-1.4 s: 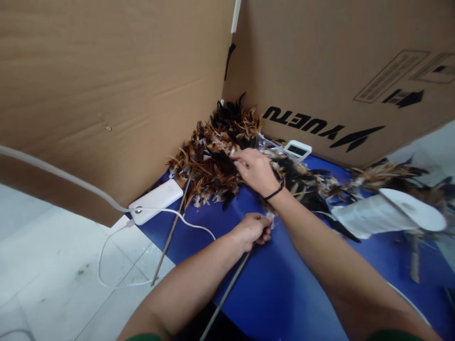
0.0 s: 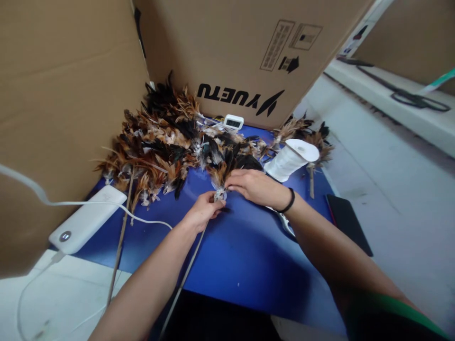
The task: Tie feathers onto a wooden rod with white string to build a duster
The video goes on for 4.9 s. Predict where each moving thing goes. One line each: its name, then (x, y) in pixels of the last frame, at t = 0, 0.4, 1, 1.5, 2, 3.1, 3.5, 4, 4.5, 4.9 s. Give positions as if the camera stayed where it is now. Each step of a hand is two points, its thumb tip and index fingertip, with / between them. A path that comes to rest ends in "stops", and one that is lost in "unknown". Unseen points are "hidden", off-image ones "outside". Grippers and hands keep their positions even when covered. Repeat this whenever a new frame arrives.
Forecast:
wooden rod with feather head (duster): (219, 196) (223, 194) (223, 196) (224, 199) (224, 201) (217, 213) (219, 199) stops
small brown and white feather tuft: hidden hidden hidden hidden hidden (145, 178) (155, 168) (231, 196) (227, 198) hidden
left hand: (229, 201)/(224, 200) (230, 196)/(227, 203) (227, 195)/(227, 207) (225, 199)/(227, 203) (227, 199)/(227, 204) (224, 199)/(225, 203) (220, 198)/(223, 202) (223, 198)/(227, 201) stops
right hand: (229, 187)/(226, 191) (227, 189)/(226, 194) (226, 190)/(224, 194) (225, 192)/(225, 198) (225, 191)/(224, 196) (150, 186)/(152, 190) (165, 170)/(161, 172) (236, 195)/(231, 198) (231, 195)/(230, 200) (230, 196)/(230, 201)

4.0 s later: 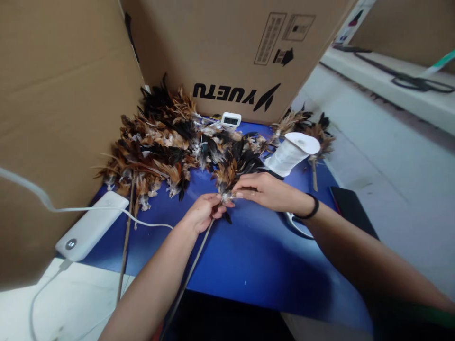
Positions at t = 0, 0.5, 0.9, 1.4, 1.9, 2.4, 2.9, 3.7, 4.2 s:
wooden rod with feather head (duster): (224, 196) (224, 196) (223, 196) (223, 195) (223, 194) (222, 191) (223, 190) (235, 196) (233, 195)
left hand: (225, 197)/(229, 199) (225, 200)/(231, 200) (226, 198)/(231, 201) (231, 198)/(231, 207) (231, 196)/(226, 206) (229, 194)/(224, 205) (230, 193)/(225, 202) (237, 199)/(235, 208) (237, 202)/(236, 211)
right hand: (236, 193)/(232, 196) (232, 194)/(232, 199) (231, 195)/(232, 200) (232, 195)/(230, 195) (233, 191)/(230, 188) (227, 208)/(227, 214) (236, 205)/(233, 201) (229, 195)/(228, 202) (229, 194)/(226, 202)

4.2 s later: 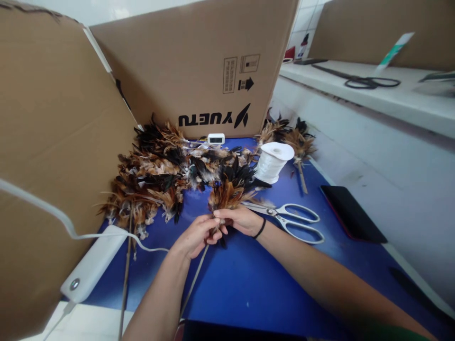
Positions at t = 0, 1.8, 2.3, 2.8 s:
wooden rod with feather head (duster): (220, 213) (219, 227) (217, 225) (214, 223)
right hand: (215, 213)/(215, 220) (159, 216)/(157, 222) (143, 232)/(144, 232) (136, 224)/(137, 226)

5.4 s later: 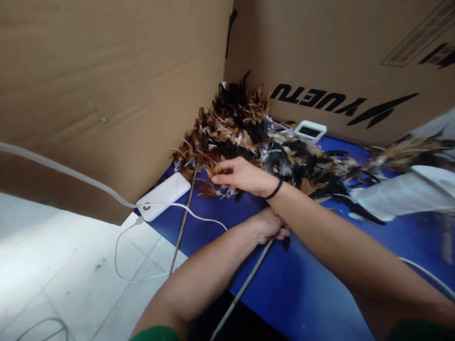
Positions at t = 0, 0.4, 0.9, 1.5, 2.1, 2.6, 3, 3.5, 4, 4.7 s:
wooden rod with feather head (duster): hidden (284, 215) (295, 215) (324, 220) (347, 234) (336, 227) (328, 222) (318, 216) (283, 208) (279, 208)
orange-brown feather tuft: (212, 171) (294, 183) (348, 214) (353, 220) hidden hidden hidden hidden hidden hidden
brown and grey feather tuft: hidden hidden hidden hidden (332, 284) (332, 284) (332, 284) (332, 284) (332, 284) (349, 225)
right hand: (211, 180)/(213, 181) (289, 183)/(292, 184) (350, 216)/(343, 210) (334, 230)/(317, 221) (333, 223)/(325, 233) (330, 212)/(326, 227) (314, 210)/(313, 224) (301, 208)/(305, 216) (322, 236)/(309, 229) (314, 232)/(315, 238)

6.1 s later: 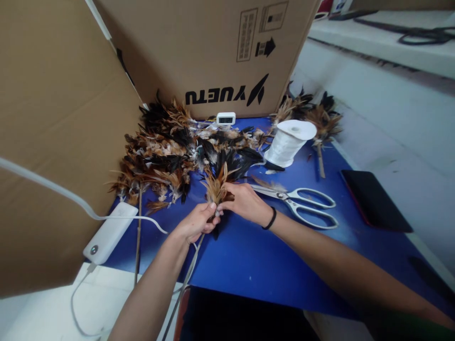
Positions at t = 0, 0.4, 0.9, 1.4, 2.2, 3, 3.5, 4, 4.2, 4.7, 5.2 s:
wooden rod with feather head (duster): (215, 203) (211, 201) (212, 207) (216, 205) (223, 202) (263, 200) (258, 202) (256, 204) (248, 199) (239, 197) (244, 201)
reddish-brown feather tuft: (157, 206) (157, 206) (157, 206) (158, 212) (250, 193) (281, 189) hidden hidden hidden hidden hidden
right hand: (220, 205)/(220, 200) (226, 188)/(226, 181) (172, 199)/(169, 206) (168, 207)/(167, 211) (243, 206)/(247, 206) (276, 199)/(277, 203) (267, 206)/(273, 209) (261, 202)/(266, 207) (256, 211)/(255, 206) (259, 229)/(254, 218) (255, 198)/(259, 205)

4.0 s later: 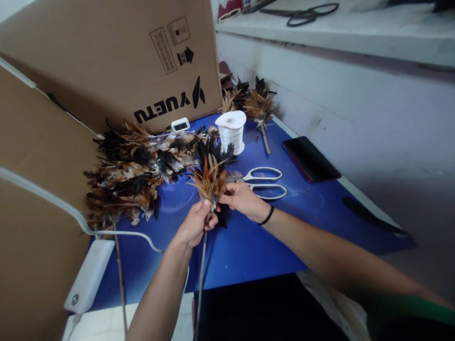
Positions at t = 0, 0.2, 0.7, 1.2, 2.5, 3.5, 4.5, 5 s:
wooden rod with feather head (duster): (210, 201) (203, 199) (194, 199) (198, 202) (204, 202) (201, 201) (198, 202) (201, 209)
left hand: (210, 197)/(217, 208) (200, 194)/(210, 206) (194, 195)/(200, 203) (198, 199)/(206, 208) (206, 201)/(208, 211) (205, 199)/(207, 208) unknown
right hand: (213, 197)/(220, 200) (212, 206)/(213, 202) (220, 221)/(216, 213) (204, 196)/(213, 201) (208, 203)/(205, 200) (206, 202)/(210, 195) (204, 206)/(207, 197) (204, 219)/(202, 210)

